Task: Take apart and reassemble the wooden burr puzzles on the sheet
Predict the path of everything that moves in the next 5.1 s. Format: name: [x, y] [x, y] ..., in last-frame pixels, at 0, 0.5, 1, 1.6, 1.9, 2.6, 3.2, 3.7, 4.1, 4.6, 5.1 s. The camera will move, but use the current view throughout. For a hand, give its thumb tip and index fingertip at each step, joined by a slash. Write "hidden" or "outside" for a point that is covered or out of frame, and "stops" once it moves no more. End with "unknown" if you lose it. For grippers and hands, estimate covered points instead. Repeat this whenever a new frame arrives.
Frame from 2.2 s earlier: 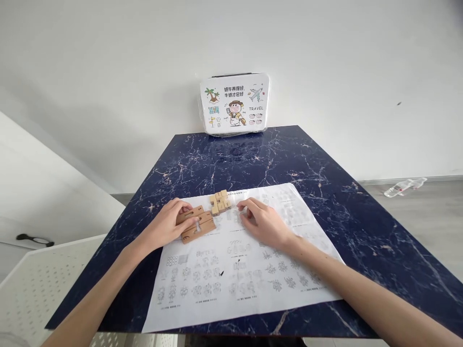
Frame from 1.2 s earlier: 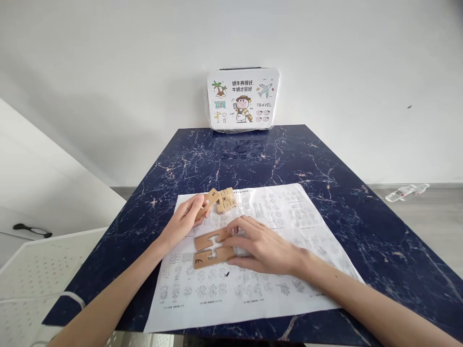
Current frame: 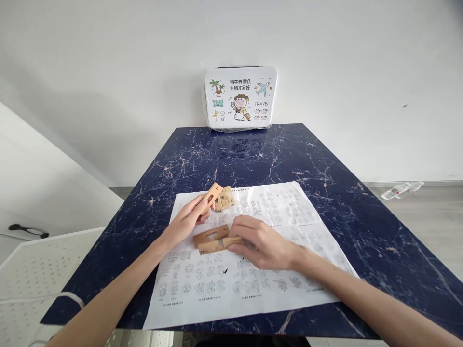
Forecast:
brown slotted wooden plank: [210, 198] [218, 195] [219, 197] [223, 197] [223, 197] [230, 202] [230, 203] [233, 207] [234, 206] [237, 208] [239, 211]
brown notched wooden plank with black mark: [220, 245] [233, 208] [234, 209] [235, 211] [234, 213] [236, 212] [236, 214] [238, 215] stops
left hand: [212, 198]/[216, 210] [215, 203]/[228, 198] [220, 209]/[226, 189] [222, 213]/[223, 186] [221, 214]/[221, 187] [228, 221]/[232, 191] [227, 222]/[233, 193] [230, 225]/[237, 197] [230, 225]/[238, 196] [230, 227]/[240, 199] [230, 230]/[242, 202]
right hand: [230, 246]/[235, 250] [240, 213]/[245, 224] [239, 214]/[246, 225] [238, 217]/[243, 227] [237, 218]/[239, 225] [234, 219]/[240, 229] [235, 220]/[240, 229] [233, 220]/[241, 231] [234, 220]/[238, 229] [232, 222]/[240, 235] [232, 223]/[243, 235]

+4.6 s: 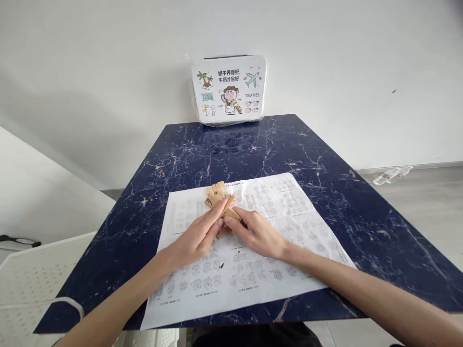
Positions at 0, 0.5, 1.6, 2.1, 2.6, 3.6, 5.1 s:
brown slotted wooden plank: [229, 203] [232, 206] [246, 188] [237, 197] hidden hidden [226, 209]
brown notched wooden plank with black mark: [230, 213] [230, 213] [242, 184] [232, 195] [229, 213] [227, 216] [228, 211]
brown notched wooden plank: [224, 231] hidden [215, 235] [206, 205] [222, 207] [223, 209] [226, 211]
left hand: [223, 223]/[232, 194] [223, 227]/[233, 197] [221, 241]/[210, 231] [202, 205]/[208, 217] [217, 215]/[219, 209] [214, 211]/[213, 209] [220, 213]/[212, 218]
right hand: [225, 219]/[233, 231] [225, 219]/[236, 231] [243, 193]/[253, 206] [237, 205]/[243, 213] [228, 216]/[232, 222] [224, 217]/[230, 223] [228, 220]/[237, 227]

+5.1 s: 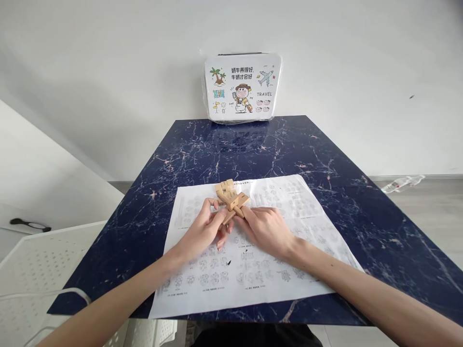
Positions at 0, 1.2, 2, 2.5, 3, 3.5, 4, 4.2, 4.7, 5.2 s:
brown slotted wooden plank: [235, 205] [275, 172] stops
brown notched wooden plank with black mark: [236, 207] [275, 173] stops
brown notched wooden plank: [234, 207] [275, 172] stops
pale notched wooden block: [220, 192] [220, 192] [227, 208] [224, 205] [217, 197] hidden hidden hidden hidden [220, 190]
pale notched wooden block: [226, 191] [226, 191] [234, 207] [234, 210] [234, 210] [237, 207] [238, 199] [237, 189] [248, 199] [253, 219]
pale notched wooden block: [232, 189] [232, 189] [242, 206] [243, 209] [252, 198] [254, 195] [252, 199] [255, 189] [260, 190] [248, 215]
left hand: [230, 208]/[222, 213] [218, 204]/[213, 204] [247, 220]/[239, 188] [229, 221]/[230, 196] [225, 212]/[224, 187] [237, 212]/[240, 208] [231, 191]/[229, 191] [229, 190]/[224, 185] [243, 203]/[239, 200] [255, 226]/[259, 203]
right hand: [237, 216]/[245, 224] [286, 168]/[294, 183] [254, 194]/[272, 209] [242, 224]/[238, 200] [246, 210]/[245, 189] [247, 207]/[248, 192] [244, 217]/[244, 191] [255, 198]/[247, 183] [261, 198]/[249, 189] [246, 241]/[234, 208]

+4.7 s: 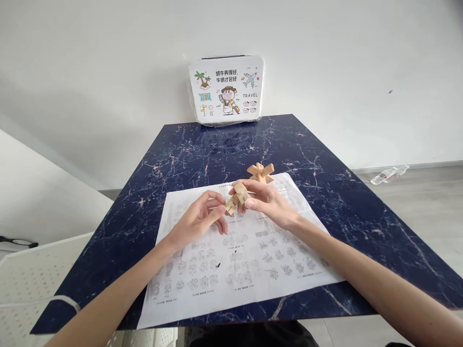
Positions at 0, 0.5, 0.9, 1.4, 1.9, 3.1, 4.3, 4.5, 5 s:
pale notched wooden block: [233, 203] [238, 222] [240, 223] [239, 214] [235, 210] [232, 203] [237, 212] [237, 212] [200, 182]
pale notched wooden block: [241, 194] [231, 220] [229, 218] [226, 220] [228, 213] [233, 204] [237, 211] [237, 212] [191, 185]
left hand: [227, 207]/[225, 205] [239, 229]/[244, 206] [232, 214]/[239, 204] [231, 216]/[235, 203] [227, 203]/[232, 195] [224, 208]/[226, 200] [233, 212]/[229, 209] [234, 212]/[230, 211] [194, 179]/[189, 180]
right hand: [243, 202]/[234, 192] [231, 245]/[219, 213] [229, 248]/[220, 204] [228, 251]/[215, 206] [230, 239]/[216, 200] [228, 219]/[229, 191] [231, 217]/[239, 211] [233, 217]/[239, 212] [225, 218]/[226, 191]

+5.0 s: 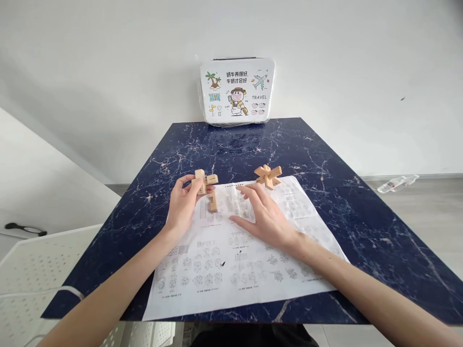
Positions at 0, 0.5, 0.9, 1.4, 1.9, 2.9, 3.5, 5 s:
pale notched wooden block: [212, 200] [226, 213] [230, 211] [242, 194] [239, 201] [234, 204] [230, 208] [291, 183]
pale notched wooden block: [208, 180] [223, 193] [217, 188] [225, 192] [230, 198] [232, 202] [229, 207] [291, 183]
pale notched wooden block: [200, 182] [215, 193] [211, 189] [219, 189] [227, 196] [232, 202] [231, 208] [291, 183]
left hand: [203, 176]/[198, 178] [219, 188]/[218, 188] [215, 184]/[217, 186] [219, 188]/[226, 188] [228, 196]/[226, 190] [242, 220]/[236, 192] [238, 224]/[236, 198] [231, 206]/[231, 199]
right hand: [232, 217]/[234, 190] [231, 224]/[226, 200] [230, 221]/[226, 215] [247, 194]/[239, 194] [242, 197]/[224, 197] [240, 202]/[234, 210] [242, 201]/[236, 208] [291, 184]/[285, 186]

